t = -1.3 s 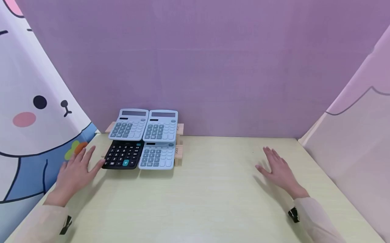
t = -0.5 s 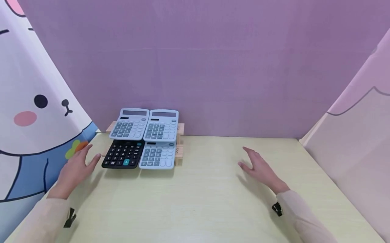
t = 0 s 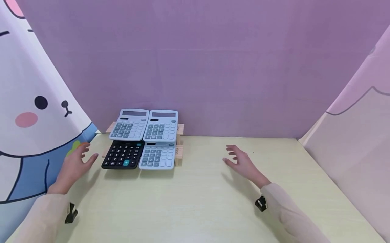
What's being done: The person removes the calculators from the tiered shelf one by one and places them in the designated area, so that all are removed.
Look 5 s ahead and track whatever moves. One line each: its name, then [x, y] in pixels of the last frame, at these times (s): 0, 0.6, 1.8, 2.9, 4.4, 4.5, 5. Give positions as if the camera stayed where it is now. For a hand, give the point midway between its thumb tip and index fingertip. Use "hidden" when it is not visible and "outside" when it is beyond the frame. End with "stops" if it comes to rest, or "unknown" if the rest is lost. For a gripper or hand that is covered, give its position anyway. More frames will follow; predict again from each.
left hand: [91, 149] [94, 147] [104, 149] stops
right hand: [224, 153] [205, 151] [186, 153] [180, 152] stops

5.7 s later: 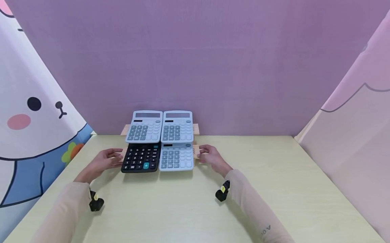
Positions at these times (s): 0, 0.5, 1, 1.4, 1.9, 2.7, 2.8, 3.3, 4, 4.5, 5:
right hand: [197, 153] [198, 153] [198, 154] [199, 153] [198, 152] [199, 153] [199, 153] [199, 153] [202, 145] [197, 140] [191, 140]

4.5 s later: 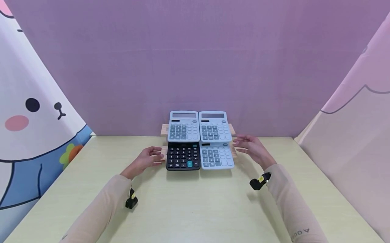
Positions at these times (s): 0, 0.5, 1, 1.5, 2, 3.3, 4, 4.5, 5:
light blue calculator: [215, 126] [215, 126] [215, 126] [215, 126] [216, 126] [232, 126] [244, 127] [251, 129] [251, 136]
right hand: [235, 140] [229, 139] [228, 138] [227, 138] [229, 137] [246, 138] [258, 138] [265, 140] [265, 147]

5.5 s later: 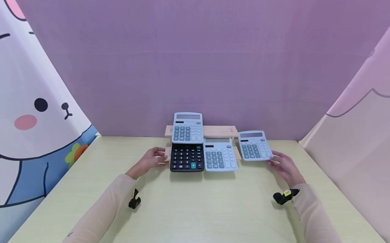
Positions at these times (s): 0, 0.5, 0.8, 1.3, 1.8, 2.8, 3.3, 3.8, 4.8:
right hand: [269, 155] [269, 158] [269, 159] [269, 161] [268, 162] [268, 162] [269, 163] [269, 160] [251, 154]

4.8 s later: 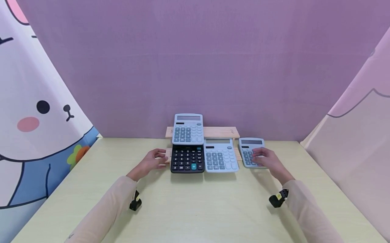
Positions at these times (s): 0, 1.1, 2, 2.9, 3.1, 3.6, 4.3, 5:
right hand: [252, 155] [225, 150] [204, 144] [200, 140] stops

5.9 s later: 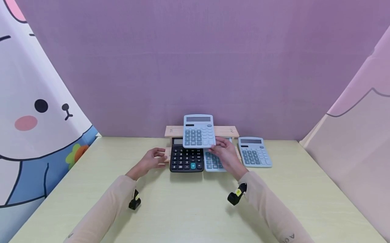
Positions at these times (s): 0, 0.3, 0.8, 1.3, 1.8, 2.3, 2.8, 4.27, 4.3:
light blue calculator: [199, 131] [206, 131] [216, 132] [227, 133] [239, 133] [252, 133] [260, 137] [282, 148] [282, 148]
right hand: [212, 143] [218, 143] [229, 144] [239, 145] [253, 146] [265, 147] [274, 151] [297, 160] [298, 160]

